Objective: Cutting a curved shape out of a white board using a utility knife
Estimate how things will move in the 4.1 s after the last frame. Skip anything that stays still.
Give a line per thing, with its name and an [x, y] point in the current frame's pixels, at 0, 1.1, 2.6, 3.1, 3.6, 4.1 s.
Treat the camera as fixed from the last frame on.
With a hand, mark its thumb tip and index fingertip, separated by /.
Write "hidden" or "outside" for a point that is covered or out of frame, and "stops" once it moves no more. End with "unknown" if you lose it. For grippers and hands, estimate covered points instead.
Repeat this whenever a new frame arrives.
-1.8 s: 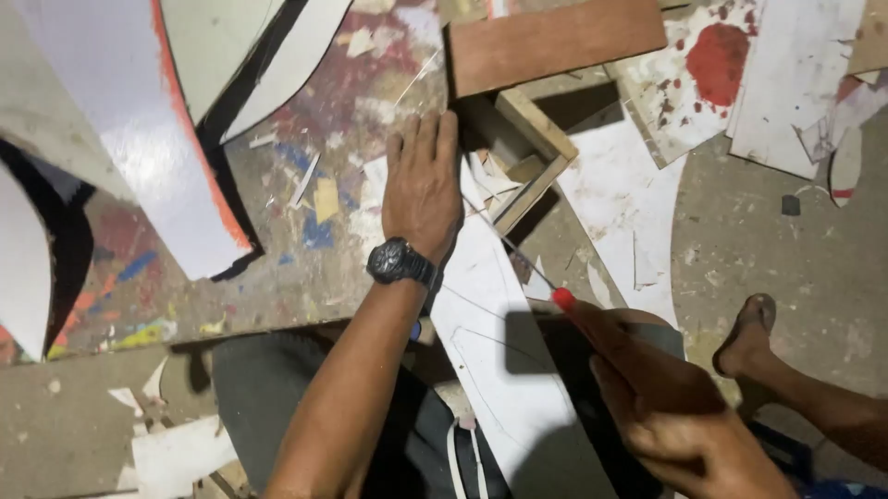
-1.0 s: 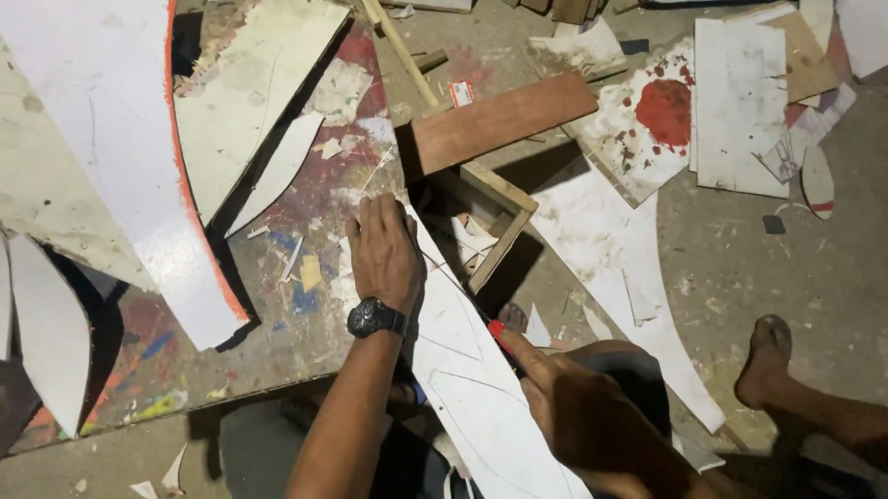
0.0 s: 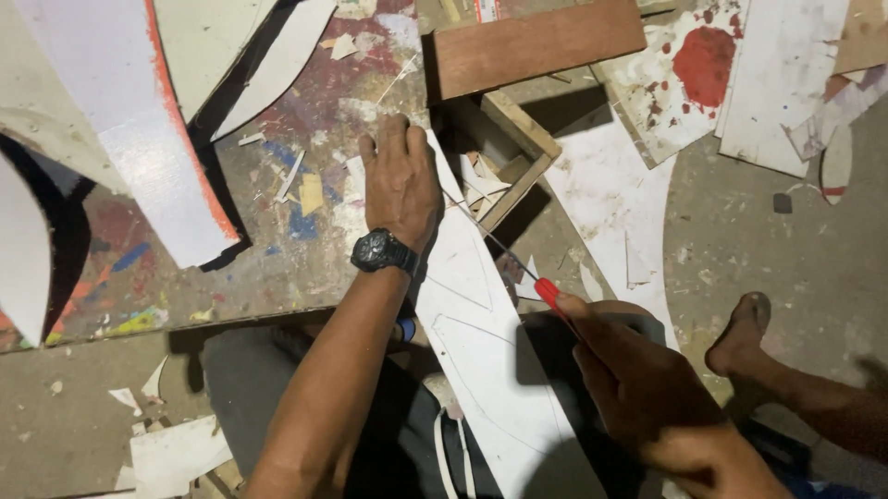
red and black utility knife: [547, 291] [542, 298] [504, 276] [510, 277] [550, 314] [524, 296]
left hand: [405, 155]/[418, 143] [405, 160]/[419, 140] [409, 163]/[428, 131] stops
right hand: [583, 354]/[566, 295] [576, 366]/[554, 302] [527, 333]/[513, 288] [530, 333]/[522, 279] [583, 384]/[565, 320] [552, 354]/[538, 301]

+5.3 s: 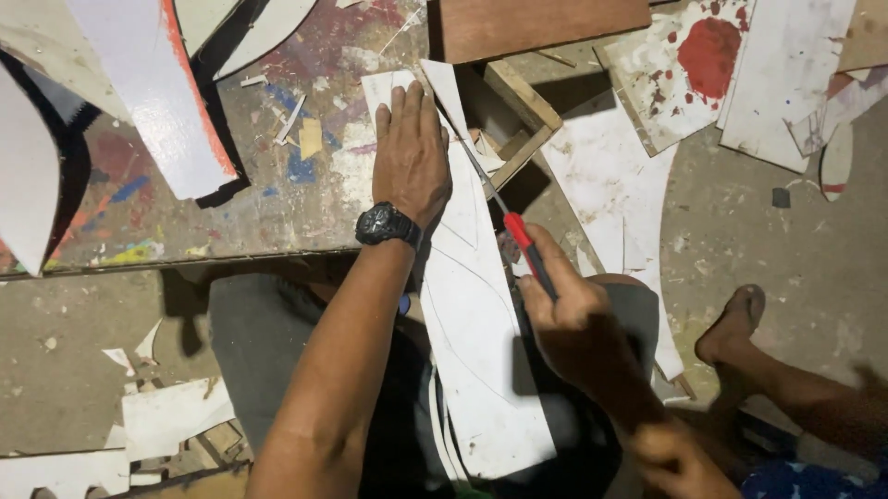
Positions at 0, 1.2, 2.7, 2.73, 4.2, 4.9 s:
red and black utility knife: [516, 227] [486, 172] [523, 240] [530, 253] [513, 216] [505, 207]
long white board with pencil curves: [465, 270] [463, 257] stops
left hand: [438, 130]/[427, 90] [423, 135]/[429, 95] stops
right hand: [528, 285]/[527, 231] [491, 215]/[485, 167] [539, 296]/[541, 242] [544, 302]/[545, 246] [526, 269]/[529, 216] [522, 247]/[511, 203]

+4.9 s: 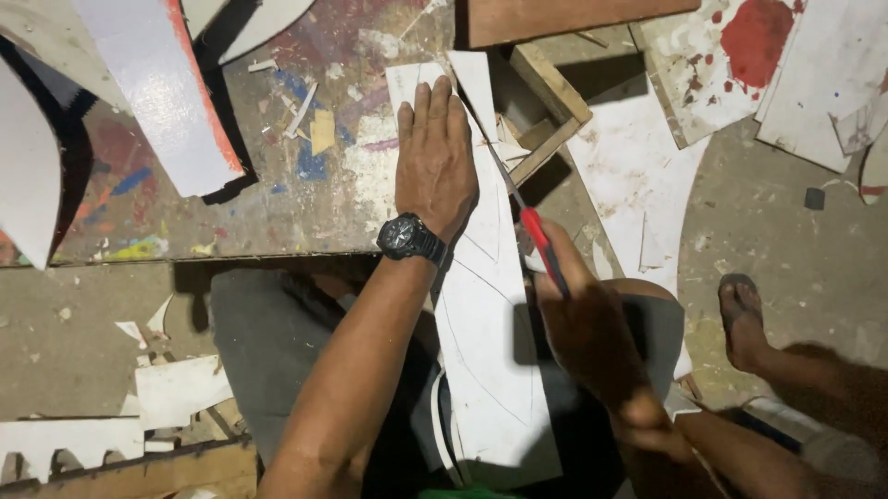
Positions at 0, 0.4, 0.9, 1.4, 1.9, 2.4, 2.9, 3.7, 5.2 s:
red and black utility knife: [533, 223] [526, 217] [558, 274] [512, 188] [510, 187] [522, 202] [516, 213] [515, 199] [517, 208]
right hand: [549, 271]/[539, 218] [544, 265]/[536, 218] [570, 338]/[585, 278] [517, 236]/[527, 184] [521, 241]/[524, 190] [534, 263]/[533, 205] [531, 256]/[529, 209] [524, 253]/[523, 202] [534, 255]/[527, 207]

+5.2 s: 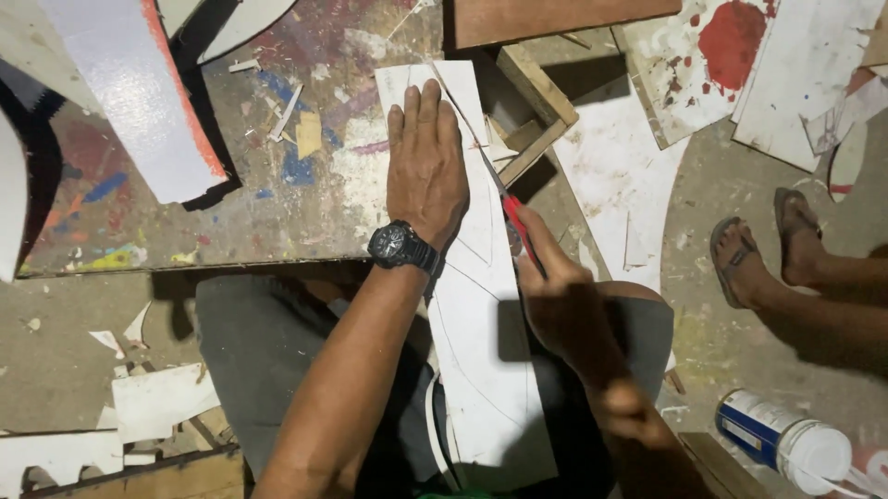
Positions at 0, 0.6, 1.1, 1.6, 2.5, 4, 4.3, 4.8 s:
red and black utility knife: [512, 209] [528, 231] [509, 207] [541, 263] [558, 292] [500, 191] [490, 173] [535, 258]
long white board with pencil curves: [470, 269] [472, 265] [471, 261] [472, 272] [471, 264] [463, 254] stops
left hand: [432, 142]/[446, 98] [427, 142]/[445, 98] [430, 143]/[447, 97] [427, 142]/[446, 99] [433, 141]/[446, 99] [426, 119]/[444, 77] stops
right hand: [530, 257]/[521, 209] [539, 286]/[539, 233] [522, 257]/[520, 204] [561, 323]/[562, 263] [597, 340]/[571, 307] [508, 243]/[511, 189] [504, 226]/[501, 174] [546, 305]/[536, 257]

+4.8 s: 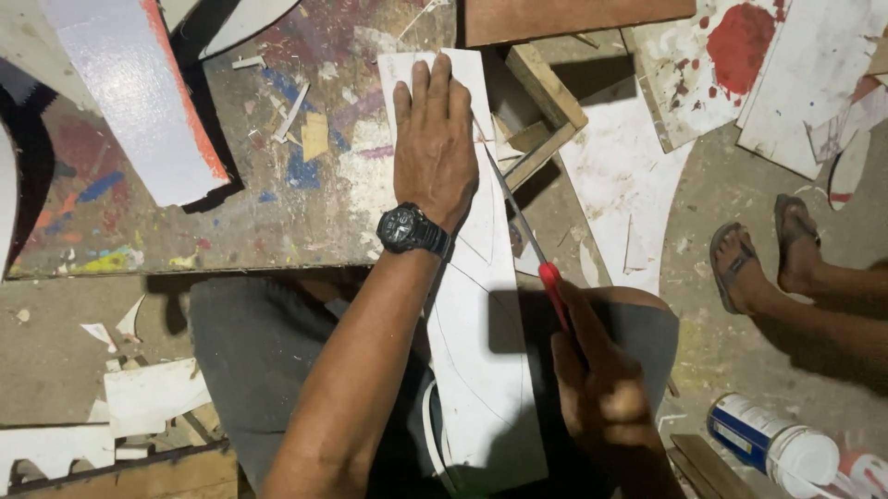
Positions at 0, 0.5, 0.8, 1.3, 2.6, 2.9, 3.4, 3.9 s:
red and black utility knife: [549, 276] [532, 236] [536, 242] [509, 202] [568, 306] [515, 205] [560, 295] [527, 226]
right hand: [560, 324]/[552, 275] [542, 302]/[547, 240] [542, 297]/[543, 245] [517, 253]/[522, 198] [580, 377]/[582, 349] [528, 261]/[523, 208] [573, 359]/[583, 298] [537, 277]/[533, 226]

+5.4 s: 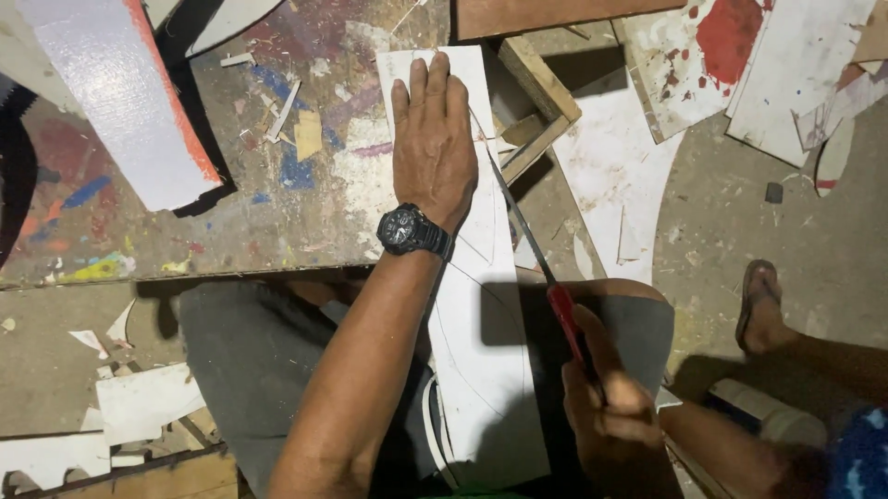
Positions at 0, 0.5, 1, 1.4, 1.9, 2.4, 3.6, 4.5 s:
red and black utility knife: [559, 299] [525, 231] [514, 219] [521, 233] [534, 243] [511, 220] [536, 259] [494, 208]
left hand: [435, 122]/[455, 79] [431, 121]/[452, 82] [429, 123]/[452, 82] [459, 105]/[453, 79] [458, 102]/[452, 75] [443, 108]/[450, 77] [447, 112]/[456, 77] [424, 110]/[437, 70]
right hand: [586, 383]/[568, 364] [534, 300]/[545, 245] [523, 275]/[529, 221] [528, 289]/[535, 232] [543, 302]/[549, 251] [525, 269]/[530, 225] [541, 338]/[556, 263] [500, 261]/[509, 210]

